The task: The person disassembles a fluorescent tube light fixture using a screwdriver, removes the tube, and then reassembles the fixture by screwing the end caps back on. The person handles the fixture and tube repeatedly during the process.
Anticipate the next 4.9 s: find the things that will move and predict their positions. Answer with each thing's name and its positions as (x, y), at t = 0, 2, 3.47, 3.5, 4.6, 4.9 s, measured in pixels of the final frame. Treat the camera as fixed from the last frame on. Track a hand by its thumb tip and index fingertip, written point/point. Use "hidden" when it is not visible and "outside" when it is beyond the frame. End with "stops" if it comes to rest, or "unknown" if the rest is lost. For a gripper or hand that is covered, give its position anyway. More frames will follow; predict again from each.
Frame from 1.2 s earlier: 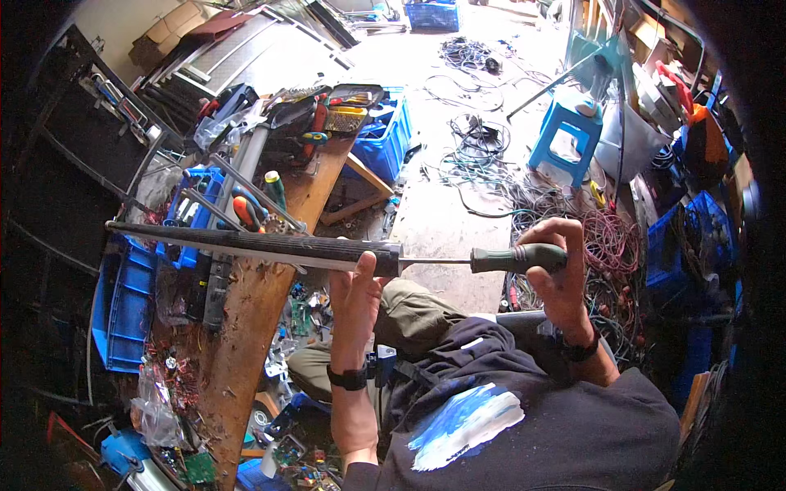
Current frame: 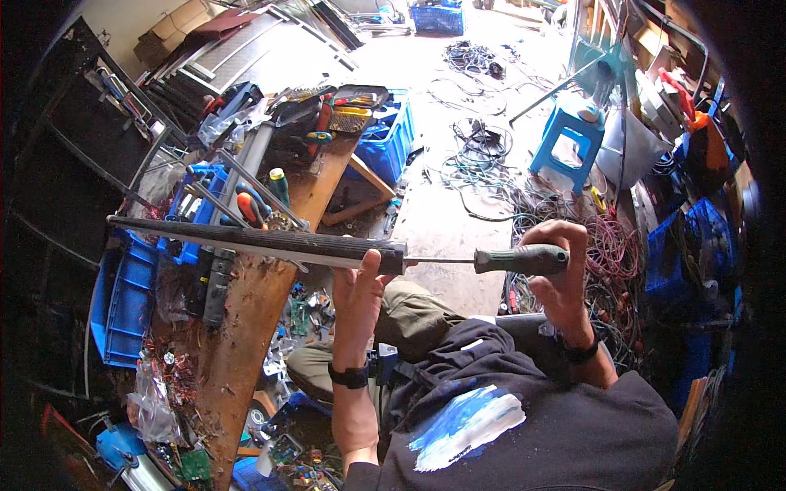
dark green-handled screwdriver: (501, 260) (501, 265) (522, 254) (525, 251) (490, 261) (491, 258)
right hand: (526, 280)/(549, 227) (519, 278)/(551, 232) (530, 264)/(559, 235) (534, 262)/(563, 233) (507, 270)/(517, 244) (511, 263)/(522, 237)

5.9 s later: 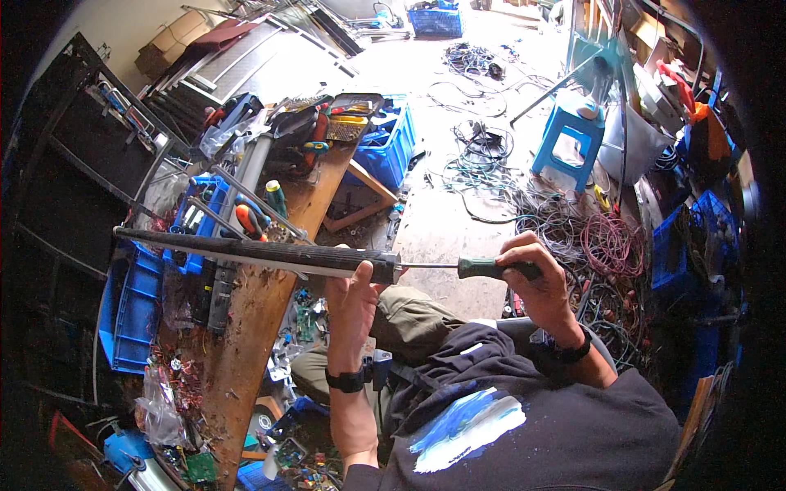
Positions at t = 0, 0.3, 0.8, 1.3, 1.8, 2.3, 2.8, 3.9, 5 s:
right hand: (501, 278)/(503, 260) (503, 268)/(503, 253) (501, 280)/(505, 258) (499, 284)/(512, 261) (504, 273)/(513, 244) (495, 275)/(511, 235) (499, 273)/(511, 239) (501, 265)/(514, 229) (503, 272)/(523, 229)

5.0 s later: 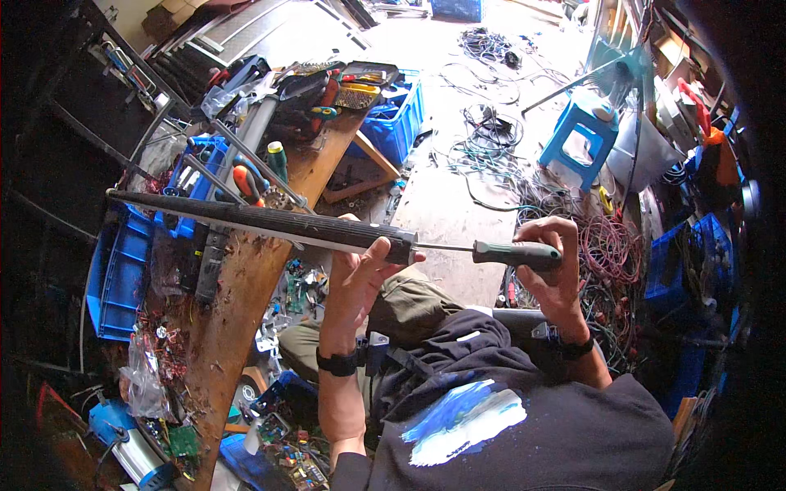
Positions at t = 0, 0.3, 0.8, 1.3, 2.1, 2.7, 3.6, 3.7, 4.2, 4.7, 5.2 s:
black and white tube light housing: (273, 223) (273, 223) (270, 224) (268, 224) (265, 224) (264, 225) (275, 226) (277, 226) (289, 229) (291, 239) (291, 250)
dark green-handled screwdriver: (499, 253) (516, 250) (506, 262) (509, 259) (517, 264) (460, 279) (431, 270) (429, 270) (420, 268) (412, 270) (420, 270)
round tube light end cap: (403, 247) (404, 247) (400, 248) (402, 246) (413, 247) (416, 250) (410, 258) (409, 260) (405, 274) (405, 286) (409, 287)
left hand: (379, 245)/(364, 210) (377, 249)/(366, 215) (376, 248)/(358, 215) (382, 247)/(363, 214) (390, 249)/(372, 222) (410, 269)/(372, 231) (341, 239)/(353, 238) (342, 239)/(353, 240) (353, 250)/(359, 249) (362, 251)/(367, 255) (358, 260)/(365, 263)
right hand: (516, 262)/(540, 219) (536, 250)/(548, 228) (528, 261)/(540, 244) (527, 269)/(555, 230) (538, 272)/(557, 235) (435, 248)/(424, 237) (428, 258)/(397, 244) (428, 261)/(395, 245) (425, 272)/(393, 267) (413, 301)/(396, 280) (416, 303)/(399, 278)

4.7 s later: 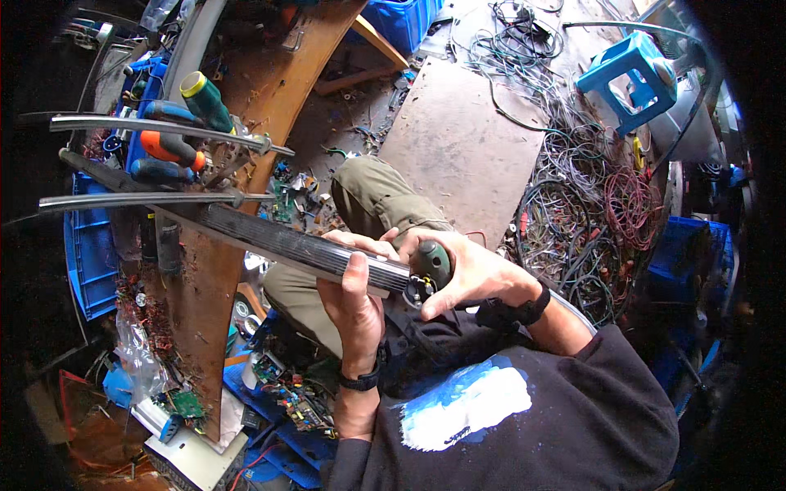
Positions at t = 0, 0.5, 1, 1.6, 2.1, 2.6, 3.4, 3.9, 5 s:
black and white tube light housing: (246, 232) (250, 240) (255, 247) (257, 249) (260, 240) (249, 243) (244, 251) (245, 251) (224, 284)
dark green-handled screwdriver: (431, 266) (441, 265) (431, 260) (442, 261) (478, 257) (451, 257) (438, 283) (427, 291) (434, 325)
round tube light end cap: (419, 290) (423, 287) (421, 286) (428, 287) (464, 281) (458, 297) (448, 322) (439, 323) (442, 353)
long white inner light strip: hidden hidden hidden hidden (417, 281) (419, 288) (413, 308) (407, 304) (395, 331)
left hand: (358, 250)/(365, 242) (352, 258)/(362, 251) (353, 268)/(353, 260) (336, 267)/(341, 253) (339, 251)/(351, 251) (352, 250)/(358, 255) (330, 260)/(341, 256) (322, 260)/(336, 254) (269, 303)/(288, 281)
right hand: (428, 322)/(405, 271) (431, 314)/(410, 269) (440, 309)/(400, 283) (442, 310)/(412, 282) (476, 306)/(448, 278) (441, 302)/(424, 279) (422, 310)/(421, 308) (407, 317)/(413, 314) (401, 336)/(393, 345)

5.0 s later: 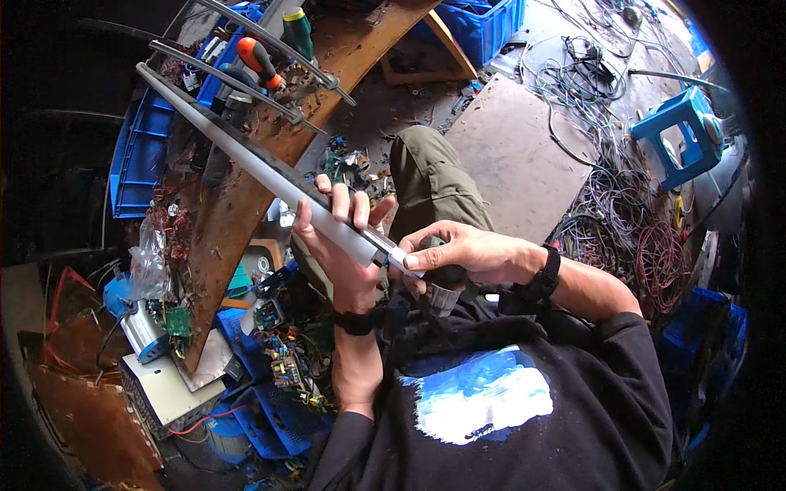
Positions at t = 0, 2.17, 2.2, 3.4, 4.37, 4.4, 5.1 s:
black and white tube light housing: (264, 169) (197, 229) (199, 228) (206, 219) (217, 217) (218, 216) (206, 216)
dark green-handled screwdriver: (440, 264) (361, 255) (360, 255) (361, 240) (381, 297) (378, 309) (389, 251)
round tube light end cap: (441, 296) (386, 281) (386, 283) (388, 273) (357, 290) (354, 298) (384, 281)
long white inner light strip: (400, 259) (337, 265) (337, 265) (335, 249) (364, 249) (365, 249) (345, 238)
left hand: (296, 200)/(320, 185) (246, 221)/(256, 232) (246, 221)/(255, 232) (239, 201)/(250, 215) (258, 202)/(267, 211) (258, 202)/(268, 211) (224, 194)/(238, 203)
right hand: (405, 260)/(395, 277) (337, 278)/(354, 270) (339, 280)/(354, 271) (334, 260)/(352, 261) (365, 309)/(378, 290) (367, 325)/(377, 299) (335, 228)/(350, 253)

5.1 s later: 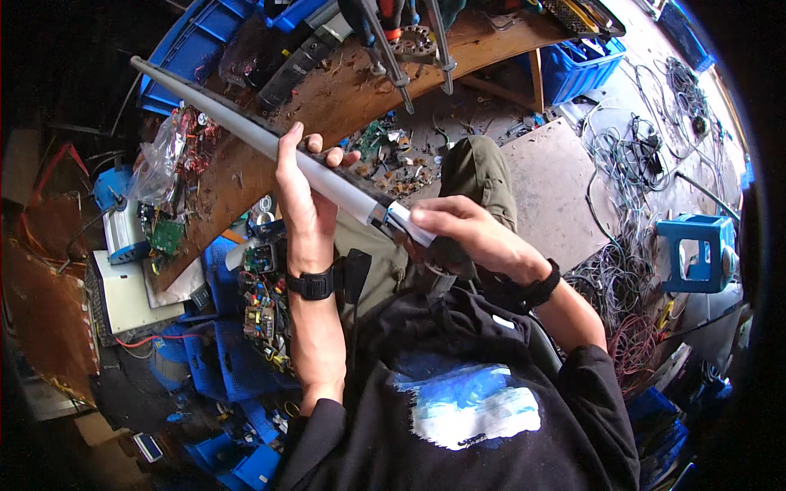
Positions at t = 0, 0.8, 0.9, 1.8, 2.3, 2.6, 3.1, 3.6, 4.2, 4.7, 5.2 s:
black and white tube light housing: (260, 139) (240, 160) (214, 152) (247, 115) (260, 113) (263, 116) (272, 119) (268, 118) (261, 123) (269, 116) (278, 121)
round tube light end cap: (432, 281) (416, 334) (365, 333) (456, 258) (454, 242) (460, 244) (454, 242) (440, 229) (431, 235) (423, 239) (443, 218)
long white inner light strip: (409, 223) (386, 269) (376, 287) (485, 250) (503, 256) (500, 259) (510, 272) (517, 261) (527, 279) (517, 257) (551, 294)
left hand: (293, 124)/(301, 139) (267, 153)/(277, 169) (242, 145)/(247, 157) (293, 105)/(298, 114) (317, 112)/(324, 124) (304, 115)/(323, 128) (303, 114)/(314, 125) (287, 118)/(318, 118) (260, 130)/(289, 137) (280, 119)/(307, 124) (300, 116)/(313, 125)
right hand: (407, 211)/(404, 239) (405, 299)/(423, 315) (425, 340)/(430, 344) (566, 335)/(581, 329) (542, 291)/(541, 256) (488, 259)/(486, 250) (560, 316)/(559, 314) (587, 315)/(595, 301) (578, 318)/(584, 300) (544, 288)/(546, 266) (592, 319)/(593, 315)

